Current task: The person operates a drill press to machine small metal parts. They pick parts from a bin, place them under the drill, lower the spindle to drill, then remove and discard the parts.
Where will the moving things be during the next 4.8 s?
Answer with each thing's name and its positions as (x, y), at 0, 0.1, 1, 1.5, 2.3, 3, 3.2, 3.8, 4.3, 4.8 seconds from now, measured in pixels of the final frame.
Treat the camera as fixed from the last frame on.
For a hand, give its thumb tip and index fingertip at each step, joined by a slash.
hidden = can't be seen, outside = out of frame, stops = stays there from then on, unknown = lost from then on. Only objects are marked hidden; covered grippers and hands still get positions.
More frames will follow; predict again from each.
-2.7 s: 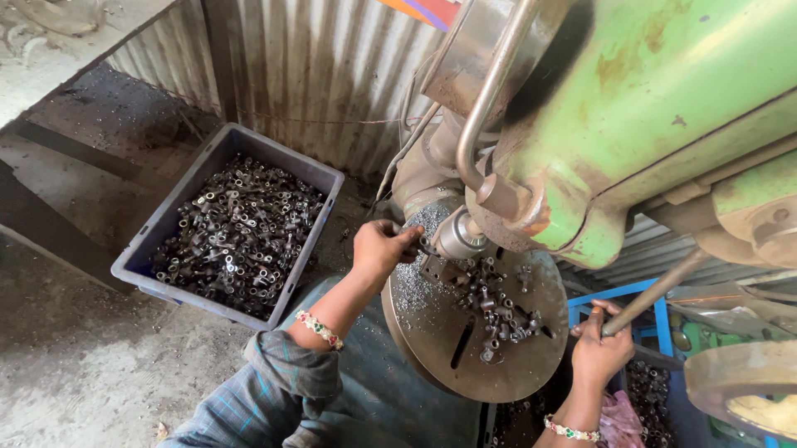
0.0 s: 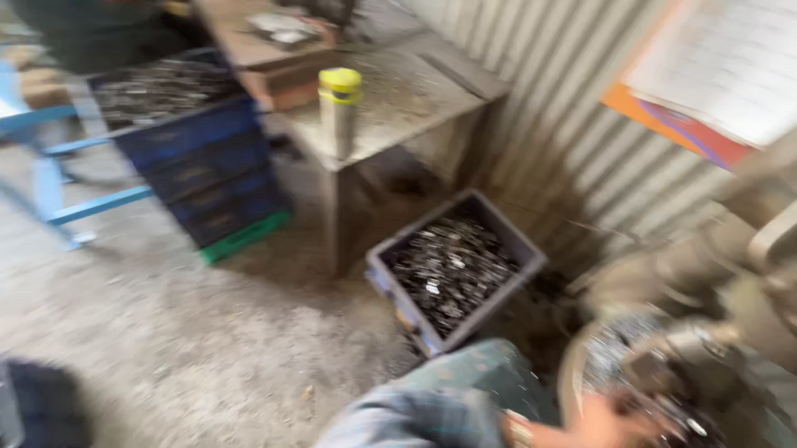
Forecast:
drill chuck and spindle: (679, 345) (679, 345) (693, 364) (694, 388) (697, 359) (692, 374) (688, 370) (700, 351) stops
left hand: (643, 406)/(645, 396) (597, 371)/(596, 362) (633, 368)/(643, 359) (643, 362)/(646, 359) (628, 339)/(600, 349) (646, 356)/(625, 363) (653, 354)/(633, 362) outside (557, 340)/(558, 327) (460, 233)/(458, 234)

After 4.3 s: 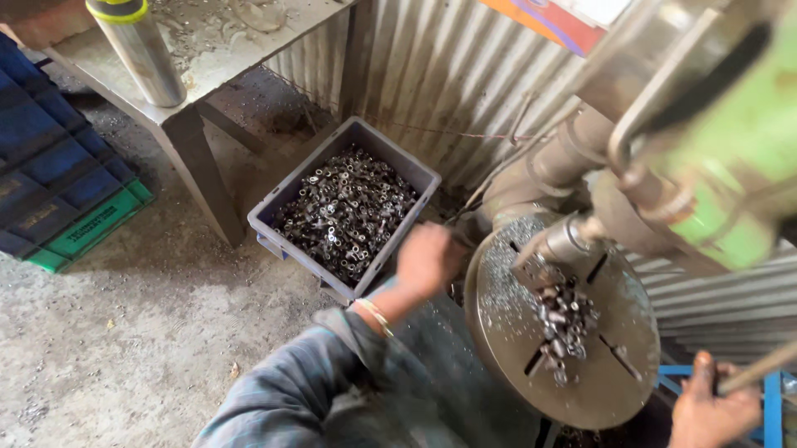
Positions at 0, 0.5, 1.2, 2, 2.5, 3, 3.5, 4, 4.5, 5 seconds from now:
steel drill feed lever: (762, 367) hidden hidden (788, 352) (770, 352) (767, 348) (764, 344) (771, 355) (777, 360) (781, 360)
small metal double-ring part: hidden hidden (364, 177) (470, 269) hidden hidden hidden hidden hidden hidden
small metal eyelet part: hidden hidden hidden hidden hidden hidden (520, 319) (491, 249) (516, 256) (524, 263)
left hand: (454, 254)/(454, 241) (345, 166)/(343, 167) (376, 169)/(377, 166) (457, 279)/(480, 252) (398, 231)/(382, 211) (531, 341)/(557, 334) (524, 309)/(524, 304) (491, 257)/(489, 238) (516, 260)/(520, 247) (520, 257)/(521, 255)
right hand: (700, 359)/(702, 379) (710, 314)/(716, 331) (710, 318)/(718, 332) (699, 347)/(709, 365) (686, 346)/(703, 360) (671, 341)/(708, 347) (679, 342)/(696, 356) (684, 349)/(701, 363) (689, 354)/(706, 367) (726, 282)/(746, 280)

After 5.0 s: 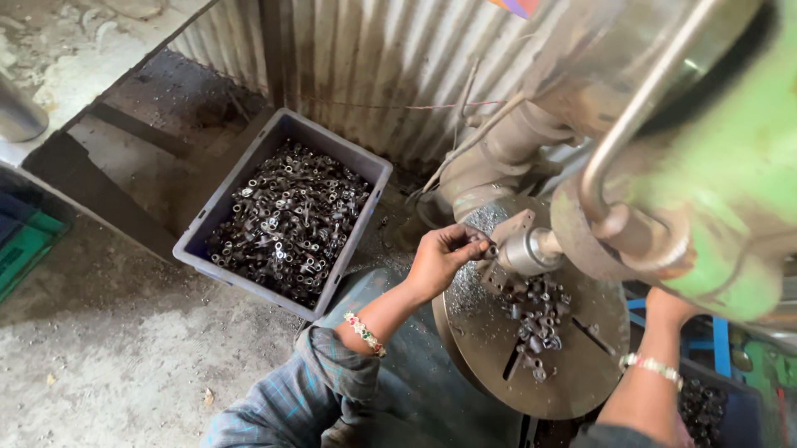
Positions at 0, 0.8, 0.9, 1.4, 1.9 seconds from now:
small metal eyelet part: (488, 250) (459, 248) (473, 248) (482, 241) (486, 251)
left hand: (484, 245)/(485, 242) (468, 220)/(449, 241) (473, 217)/(450, 242) (476, 210)/(456, 227) (486, 232)/(476, 243)
right hand: (683, 239)/(701, 235) (666, 317)/(668, 312) (663, 316)/(665, 311) (665, 317)/(665, 311) (670, 266)/(684, 258)

